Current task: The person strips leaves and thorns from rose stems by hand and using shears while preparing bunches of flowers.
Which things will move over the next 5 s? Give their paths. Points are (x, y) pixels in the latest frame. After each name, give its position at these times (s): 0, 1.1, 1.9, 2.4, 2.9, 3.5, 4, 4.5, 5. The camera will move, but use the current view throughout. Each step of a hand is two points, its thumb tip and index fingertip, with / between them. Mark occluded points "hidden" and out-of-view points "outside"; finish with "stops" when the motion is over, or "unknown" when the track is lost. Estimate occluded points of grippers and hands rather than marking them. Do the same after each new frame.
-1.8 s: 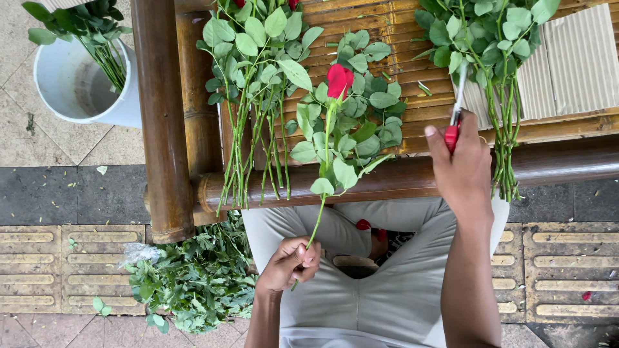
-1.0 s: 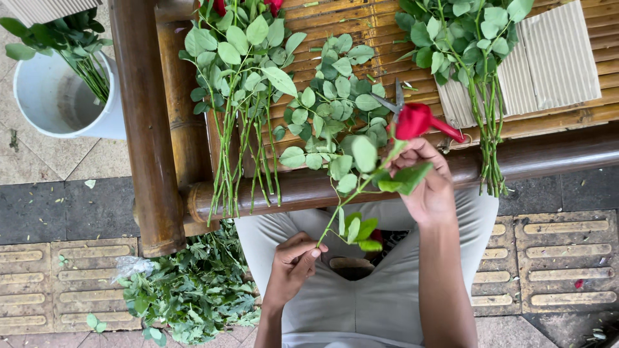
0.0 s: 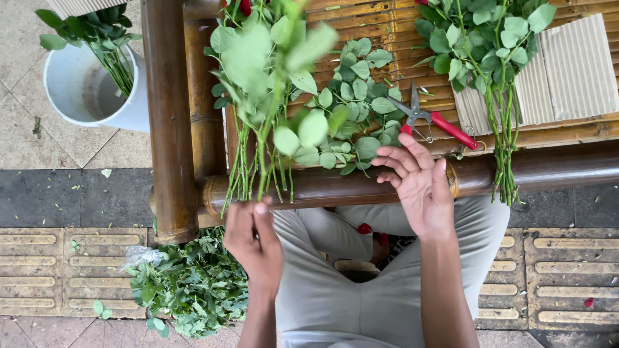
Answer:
red-handled shears: (420, 119) (420, 119) (420, 119) (420, 119) (420, 119) (420, 119) (439, 119) (433, 190) (432, 186)
long-stemmed red rose: hidden (512, 97) outside (338, 121) (295, 150) (257, 144) (267, 145) (269, 144) (261, 143)
left hand: (260, 206)/(269, 199) (353, 154)/(349, 145) (343, 157)/(342, 151) (381, 182)/(404, 163) (386, 190)/(393, 190) (321, 147)/(332, 153) (315, 148)/(326, 147) (322, 153)/(331, 151) (321, 155)/(329, 157)
right hand: (441, 162)/(400, 137) (526, 134)/(529, 120) (577, 104)/(569, 110) (407, 194)/(396, 196) (423, 162)/(396, 156) (389, 148)/(441, 106) (441, 151)/(452, 124) (423, 216)/(450, 182) (419, 197)/(447, 177)

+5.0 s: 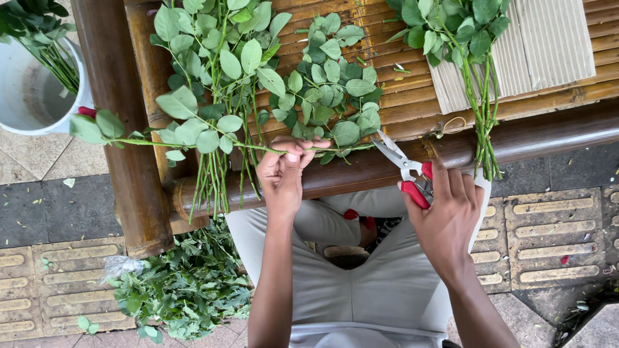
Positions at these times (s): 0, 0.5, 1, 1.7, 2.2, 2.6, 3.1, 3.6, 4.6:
red-handled shears: (414, 173) (392, 209) (376, 198) (394, 111) (362, 88) (363, 89) (364, 93) (363, 99) (361, 117)
long-stemmed red rose: (227, 144) (234, 137) (238, 138) (205, 69) (202, 120) (198, 110) (183, 101) (198, 92) (257, 44)
left hand: (295, 151)/(304, 152) (289, 149)/(296, 147) (295, 151)/(306, 150) (302, 95)/(313, 94) (285, 84)/(300, 80) (284, 88)/(300, 86) (278, 91)/(291, 88) (272, 91)/(287, 85) (307, 93)/(320, 90)
right hand: (402, 184)/(429, 161) (386, 224)/(371, 214) (370, 207)/(354, 204) (378, 141)/(394, 85) (368, 116)/(367, 69) (364, 116)/(368, 71) (359, 112)/(368, 83) (361, 112)/(367, 80) (346, 139)/(345, 108)

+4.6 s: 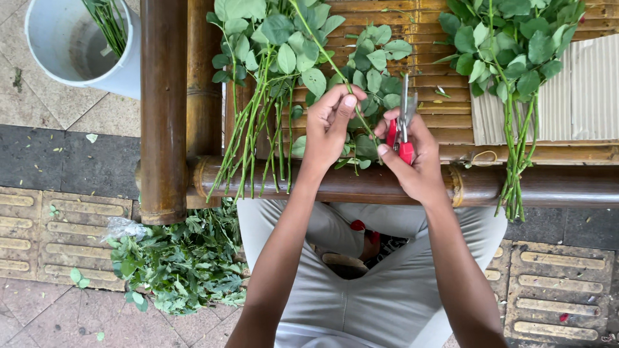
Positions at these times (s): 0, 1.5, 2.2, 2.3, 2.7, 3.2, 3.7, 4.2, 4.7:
red-handled shears: (402, 130) (429, 125) (433, 131) (433, 130) (455, 128) (438, 127) (473, 137) (454, 124) (465, 127)
long-stemmed red rose: (314, 39) (453, 36) (479, 44) (480, 44) (474, 43) (490, 45) (504, 63) (497, 58) (491, 69)
left hand: (352, 96)/(366, 96) (376, 118)/(382, 136) (385, 123)/(387, 132) (384, 122)/(387, 133) (378, 112)/(384, 109) (383, 119)/(386, 111) (384, 118)/(387, 112) stops
right hand: (378, 149)/(385, 118) (422, 130)/(436, 108) (449, 130)/(441, 117) (448, 128)/(440, 117) (433, 128)/(460, 114) (426, 126)/(448, 111) (449, 124)/(481, 117) (441, 120)/(467, 111) (450, 119)/(475, 113)

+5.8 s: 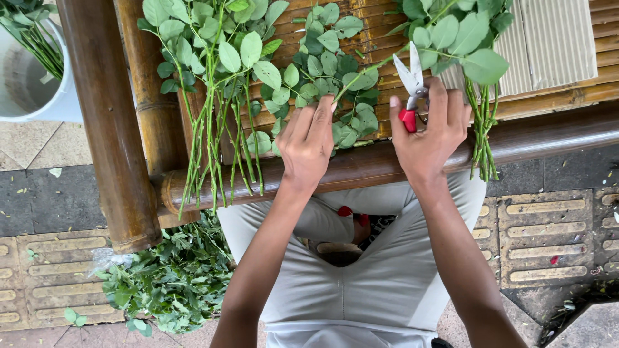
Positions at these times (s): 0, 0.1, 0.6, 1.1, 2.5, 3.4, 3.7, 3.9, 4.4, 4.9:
red-handled shears: (416, 98) (415, 96) (417, 97) (429, 118) (438, 95) (453, 96) (458, 99) (463, 105) (392, 90) (387, 98)
long-stemmed red rose: (435, 27) (437, 27) (439, 30) (447, 36) (463, 39) (463, 51) (469, 50) (469, 43) (348, 10) (416, 93)
left hand: (328, 105)/(332, 95) (330, 105)/(334, 95) (330, 110)/(333, 99) (323, 110)/(328, 98) (338, 116)/(343, 125) (329, 109)/(336, 113) (328, 111)/(335, 114) (325, 107)/(332, 111) (300, 106)/(314, 116) (312, 196)/(325, 204)
right hand: (393, 95)/(424, 80) (393, 96)/(424, 79) (394, 96)/(425, 81) (403, 109)/(435, 96) (425, 86)/(451, 78) (434, 89)/(469, 78) (441, 90)/(469, 80) (442, 91)/(478, 81) (374, 109)/(392, 79) (418, 125)/(405, 111)

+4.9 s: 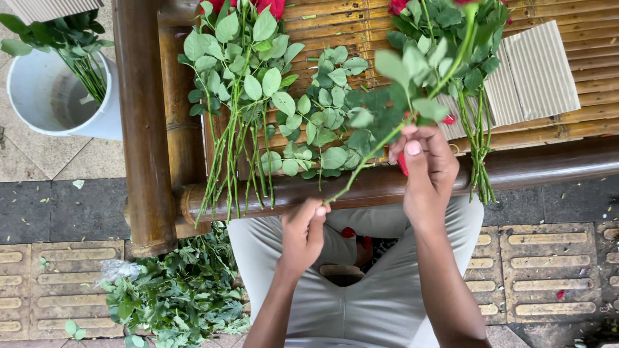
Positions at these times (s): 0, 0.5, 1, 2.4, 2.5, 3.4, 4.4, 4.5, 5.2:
long-stemmed red rose: (411, 118) (376, 196) (361, 218) (311, 255) (309, 256) (234, 87) hidden hidden hidden
left hand: (318, 206)/(330, 215) (287, 244)/(300, 221) (352, 235)/(342, 222) (309, 242)/(321, 247) (304, 244)/(313, 253) (226, 35)/(222, 28) (320, 131)/(330, 126) (313, 127)/(324, 125) (309, 127)/(319, 127)
right hand: (413, 144)/(402, 132) (358, 209)/(354, 209) (332, 238)/(339, 242) (394, 214)/(389, 211) (392, 215)/(387, 211) (339, 167)/(334, 167) (425, 147)/(416, 140) (452, 130)/(455, 115) (470, 110)/(463, 109)

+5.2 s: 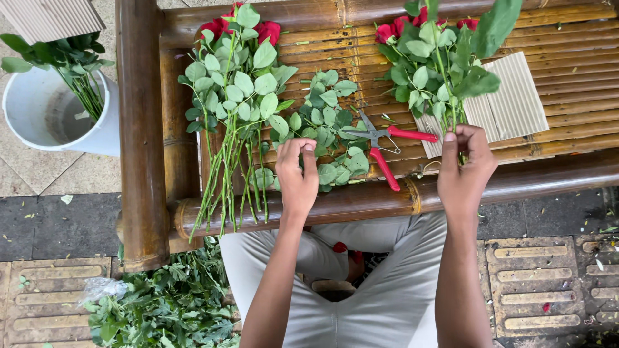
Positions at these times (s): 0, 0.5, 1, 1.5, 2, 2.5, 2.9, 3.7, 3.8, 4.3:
red-handled shears: (379, 137) (379, 137) (379, 137) (379, 137) (379, 137) (391, 154) (424, 158) (352, 195) stops
long-stemmed red rose: (448, 77) (243, 136) (252, 157) (232, 172) (230, 173) (227, 176) (230, 177) (239, 175) stops
left hand: (305, 147)/(315, 147) (332, 167)/(341, 154) (320, 160)/(328, 168) (318, 156)/(325, 158) stops
right hand: (453, 133)/(446, 132) (332, 174)/(326, 183) (368, 176)/(356, 177) (369, 159)/(395, 124) (360, 170)/(402, 121) (377, 174)/(399, 140) (412, 172)/(407, 150) (344, 198)/(334, 194) (344, 194)/(334, 192) (339, 194)/(333, 202)

